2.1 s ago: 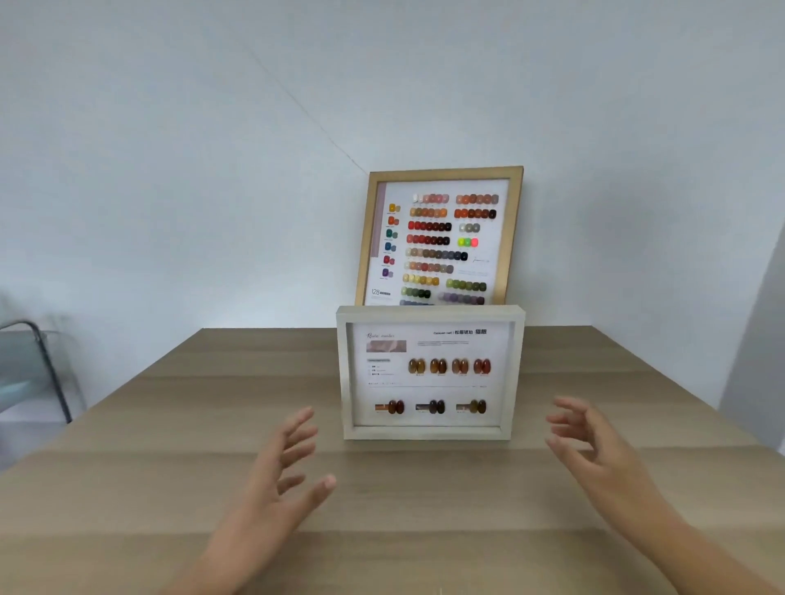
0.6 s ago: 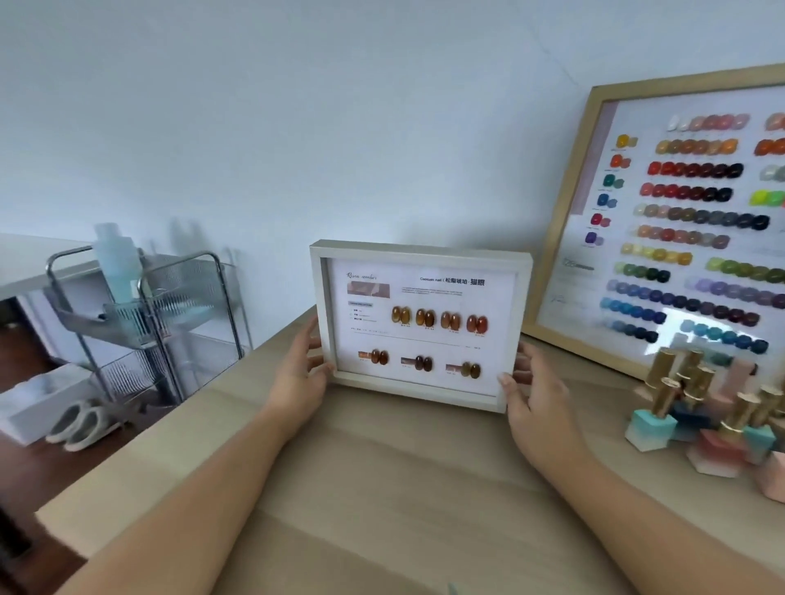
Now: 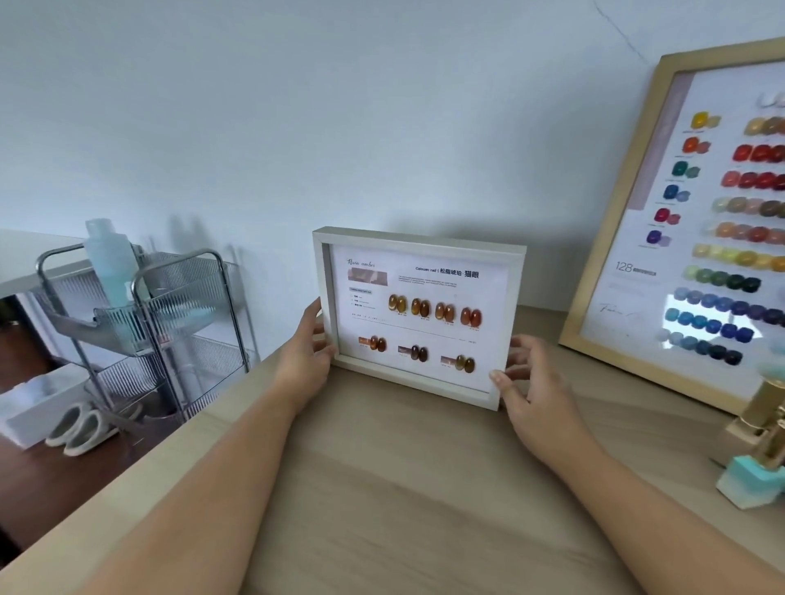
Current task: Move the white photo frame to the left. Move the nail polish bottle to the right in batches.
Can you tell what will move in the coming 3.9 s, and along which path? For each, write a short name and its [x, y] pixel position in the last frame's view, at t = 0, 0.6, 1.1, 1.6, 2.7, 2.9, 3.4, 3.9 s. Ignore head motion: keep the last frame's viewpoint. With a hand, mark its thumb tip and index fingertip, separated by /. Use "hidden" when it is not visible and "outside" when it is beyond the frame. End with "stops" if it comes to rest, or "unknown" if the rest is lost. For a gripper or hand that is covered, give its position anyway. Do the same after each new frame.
white photo frame: [417, 317] [400, 313] stops
teal nail polish bottle: [751, 476] [751, 476] [751, 476] [752, 477] outside outside outside outside
left hand: [329, 347]/[324, 299] [364, 401]/[342, 355] [730, 551]/[700, 468] [775, 502]/[744, 458] outside outside outside outside
right hand: [491, 372]/[501, 341] [565, 431]/[582, 400] outside outside outside outside outside outside

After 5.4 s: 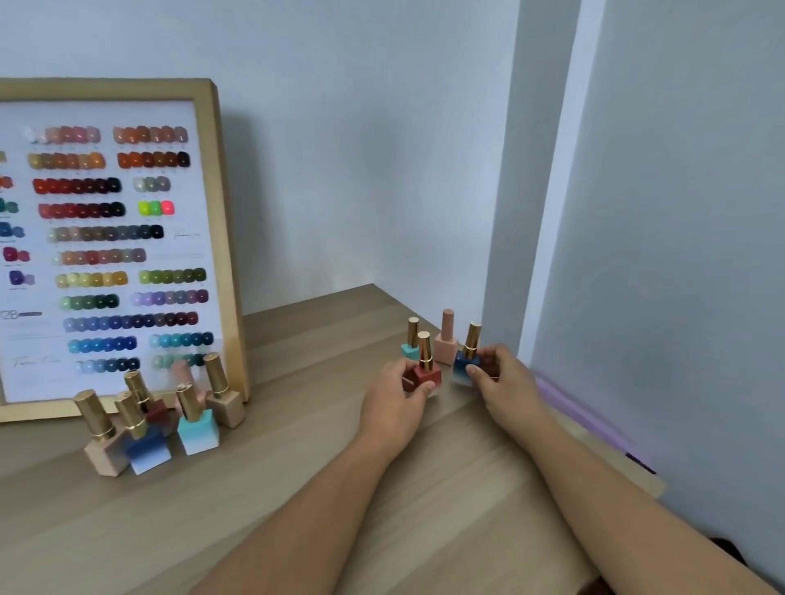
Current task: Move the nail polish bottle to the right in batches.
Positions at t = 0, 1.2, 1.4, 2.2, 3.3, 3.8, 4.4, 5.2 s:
dark blue nail polish bottle: [145, 444] [145, 444] [145, 444] [147, 449] [447, 388] stops
beige nail polish bottle: [224, 400] [224, 400] [224, 400] [232, 399] [494, 377] [491, 372] stops
left hand: [433, 380]/[428, 367] [194, 453]/[180, 438] [113, 451]/[89, 430] [161, 448]/[140, 427] [457, 395]/[447, 379] [443, 406]/[430, 384] [211, 493]/[197, 475] [126, 439]/[109, 430]
right hand: [469, 364]/[473, 356] [267, 440]/[270, 409] [233, 416]/[239, 394] [236, 397]/[238, 393] [499, 377]/[500, 369] [499, 382]/[511, 369] [277, 457]/[277, 433] [202, 431]/[208, 409]

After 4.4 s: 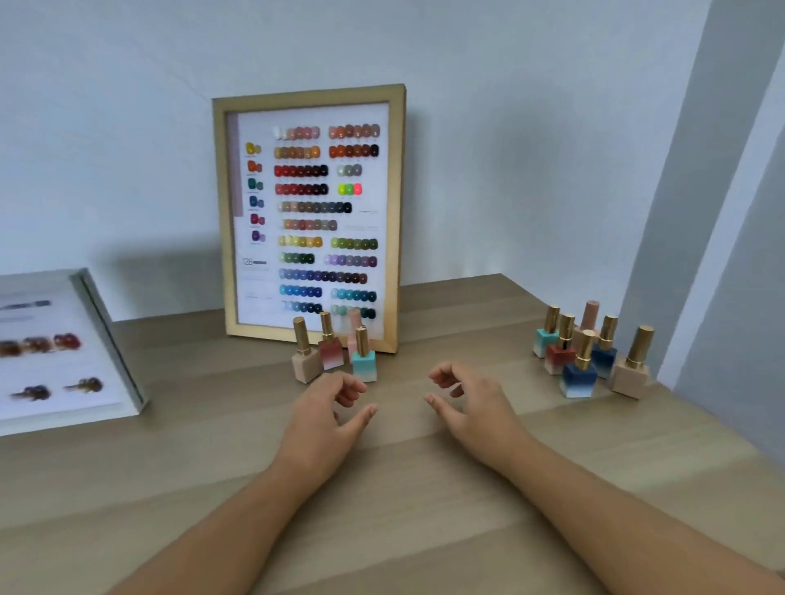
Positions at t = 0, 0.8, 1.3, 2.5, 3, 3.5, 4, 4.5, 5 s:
beige nail polish bottle: [305, 359] [304, 356] [422, 373] [525, 354] stops
teal nail polish bottle: [363, 362] [367, 360] [489, 374] [616, 386] stops
red nail polish bottle: [330, 348] [330, 348] [330, 348] [330, 348] [330, 348] [330, 348] [330, 347] [347, 355] [522, 375]
pink nail polish bottle: [355, 339] [355, 339] [355, 339] [355, 339] [355, 339] [355, 339] [355, 346] [468, 365] [616, 398]
left hand: [375, 407]/[368, 391] [312, 360]/[300, 351] [426, 383]/[420, 368] [526, 363]/[513, 344] [416, 389]/[411, 368] [317, 362]/[300, 340] [331, 351]/[329, 340] [350, 361]/[344, 346] [531, 386]/[535, 373]
right hand: [424, 394]/[425, 375] [363, 365]/[367, 350] [481, 382]/[485, 362] [617, 390]/[628, 363] [489, 418]/[492, 389] [355, 359]/[363, 329] [354, 349]/[355, 335] [465, 369]/[465, 349] [615, 403]/[614, 375]

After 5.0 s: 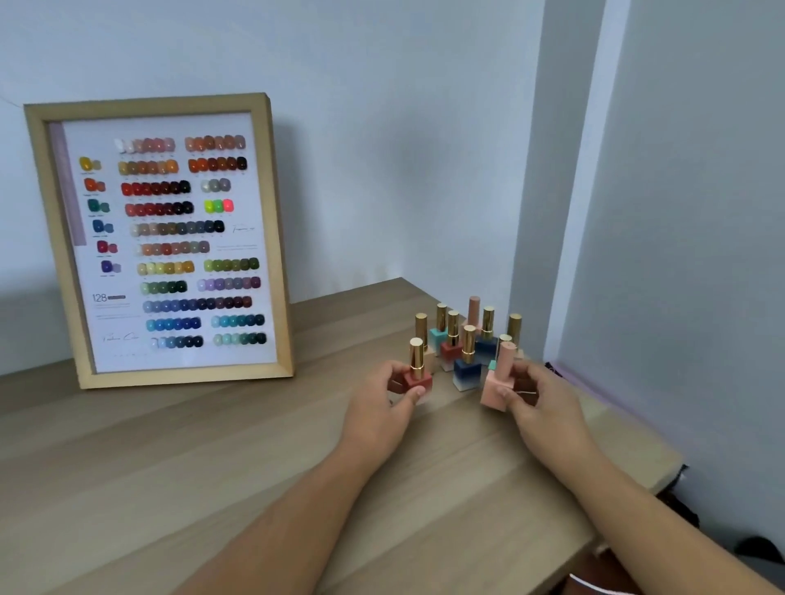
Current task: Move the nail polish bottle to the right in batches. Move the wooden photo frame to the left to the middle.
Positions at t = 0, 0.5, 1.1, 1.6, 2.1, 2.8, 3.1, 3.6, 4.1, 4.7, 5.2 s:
wooden photo frame with color chart: [169, 243] [169, 243] [169, 243] [179, 241] [192, 240] [168, 232] [164, 243] [167, 241] stops
left hand: [425, 388]/[427, 375] [435, 386]/[432, 368] [253, 387]/[239, 371] [113, 373]/[70, 356] [97, 353]/[76, 330] [74, 365]/[37, 335] [76, 361]/[44, 333] [80, 353]/[46, 330] [82, 362]/[54, 329] [76, 358]/[48, 319] [77, 363]/[39, 324]
right hand: [499, 390]/[494, 364] [487, 393]/[490, 365] [349, 382]/[356, 350] [268, 334]/[287, 306] [272, 324]/[285, 301] [271, 303]/[280, 279] [266, 298]/[275, 276] [263, 300]/[275, 274] [273, 308]/[275, 278] [278, 302]/[275, 273] [275, 310]/[275, 275]

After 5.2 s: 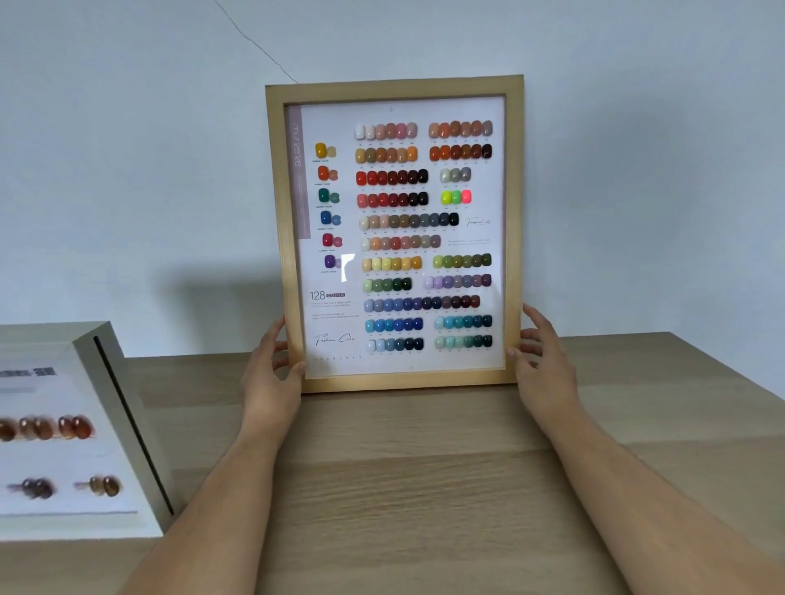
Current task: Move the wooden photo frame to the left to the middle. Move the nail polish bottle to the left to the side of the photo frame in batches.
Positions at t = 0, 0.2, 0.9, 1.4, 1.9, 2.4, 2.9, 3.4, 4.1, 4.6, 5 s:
teal nail polish bottle: outside outside outside outside outside outside [732, 374] [730, 376] [710, 357] [709, 350] [709, 350]
teal nail polish bottle: hidden hidden hidden outside outside outside outside [774, 383] [734, 360] [737, 351] [737, 351]
left hand: [301, 363]/[280, 315] [307, 375]/[280, 329] [774, 501]/outside outside outside outside [731, 337]/[739, 333] [729, 387]/[706, 349] [695, 359]/[687, 345] [690, 355]/[663, 328] [783, 411]/outside
right hand: [511, 349]/[521, 304] [525, 362]/[531, 325] outside outside outside outside outside/[774, 340] [777, 394]/[760, 367] [730, 364]/[723, 347] [755, 351]/[744, 332] outside

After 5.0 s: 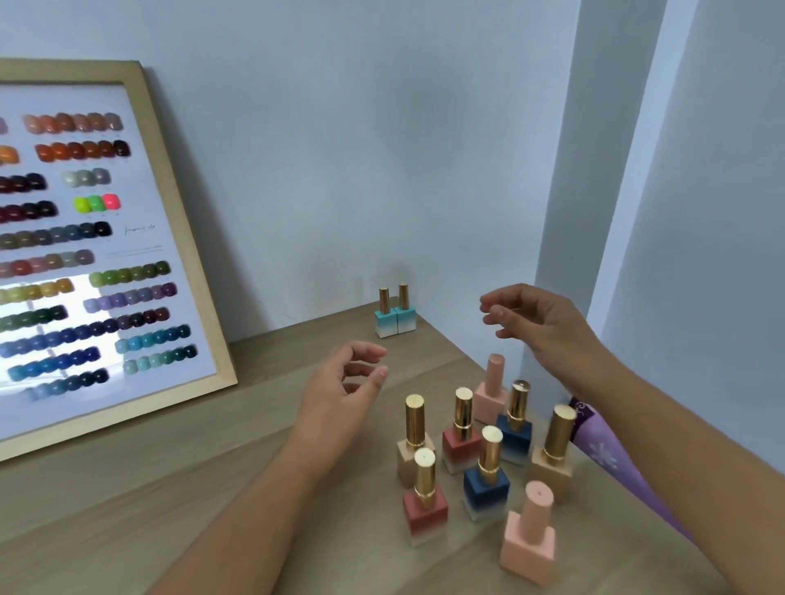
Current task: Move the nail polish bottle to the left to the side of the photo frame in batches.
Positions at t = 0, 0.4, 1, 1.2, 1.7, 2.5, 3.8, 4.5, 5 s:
beige nail polish bottle: [552, 464] [552, 464] [586, 435] [562, 395] [470, 316] [414, 325] [402, 314] stops
beige nail polish bottle: [413, 449] [413, 449] [403, 436] [391, 403] [383, 334] [394, 329] [384, 315] [380, 327] [380, 327]
left hand: [385, 366]/[387, 352] [406, 461]/[414, 427] [409, 456]/[410, 434] [398, 416]/[395, 396] [388, 342]/[385, 331] [398, 338]/[387, 325] [389, 323]/[368, 316] [398, 463]/[394, 451] [433, 536]/[427, 501]
right hand: [492, 309]/[480, 301] [579, 461]/[569, 427] [588, 447]/[586, 426] [563, 401]/[562, 384] [469, 322]/[471, 312] [417, 334]/[410, 316] [416, 321]/[415, 308] [547, 371]/[535, 367] [453, 396]/[441, 374]

